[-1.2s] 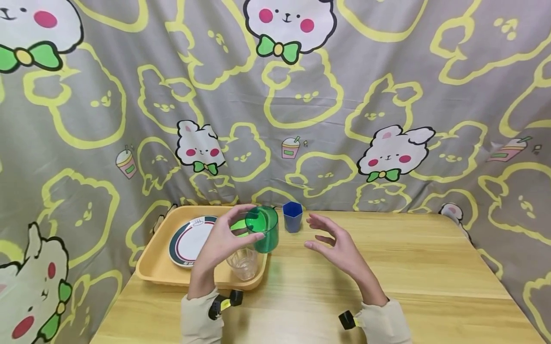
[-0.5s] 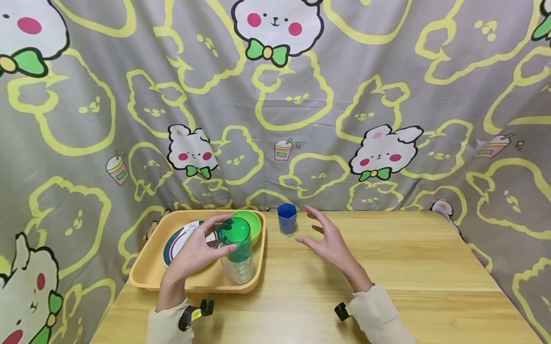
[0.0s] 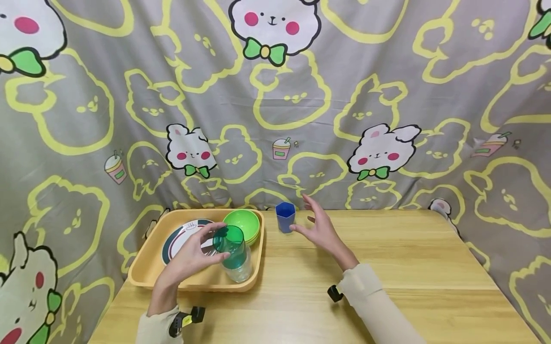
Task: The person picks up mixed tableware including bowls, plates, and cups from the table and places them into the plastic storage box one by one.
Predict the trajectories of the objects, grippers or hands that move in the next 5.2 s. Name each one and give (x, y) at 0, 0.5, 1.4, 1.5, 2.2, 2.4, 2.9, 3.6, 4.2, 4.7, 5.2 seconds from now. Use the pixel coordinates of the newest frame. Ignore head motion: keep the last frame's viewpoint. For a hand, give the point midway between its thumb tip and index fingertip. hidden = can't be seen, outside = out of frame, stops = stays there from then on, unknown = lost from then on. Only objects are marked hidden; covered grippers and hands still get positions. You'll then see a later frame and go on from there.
translucent green cup: (231, 247) (235, 248) (237, 250) (237, 250) (234, 251) (235, 251) (238, 263) stops
blue hexagonal cup: (285, 217) (285, 217) (286, 217) (285, 216) (288, 217) (290, 217) (293, 215) (288, 212) (283, 217) (278, 221) (274, 227)
left hand: (226, 242) (228, 245) (229, 247) (229, 247) (228, 247) (228, 246) (224, 235) (225, 225) (239, 220) (251, 218) (267, 222)
right hand: (297, 211) (297, 210) (289, 214) (288, 214) (288, 216) (290, 215) (293, 213) (288, 210) (283, 215) (279, 219) (277, 227)

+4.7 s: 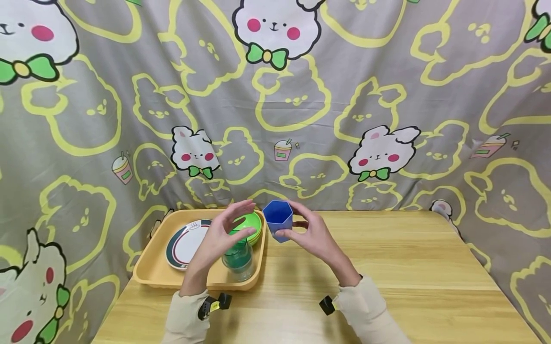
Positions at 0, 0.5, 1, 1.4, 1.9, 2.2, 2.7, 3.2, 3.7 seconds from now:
blue hexagonal cup: (279, 220) (275, 225) (278, 227) (277, 227) (253, 225) (240, 227) (228, 230) (230, 239) (232, 245)
left hand: (253, 217) (268, 220) (273, 222) (273, 223) (247, 221) (233, 222) (222, 226) (225, 236) (226, 243)
right hand: (280, 218) (278, 226) (280, 228) (280, 229) (290, 227) (299, 228) (319, 234) (336, 237) (347, 240)

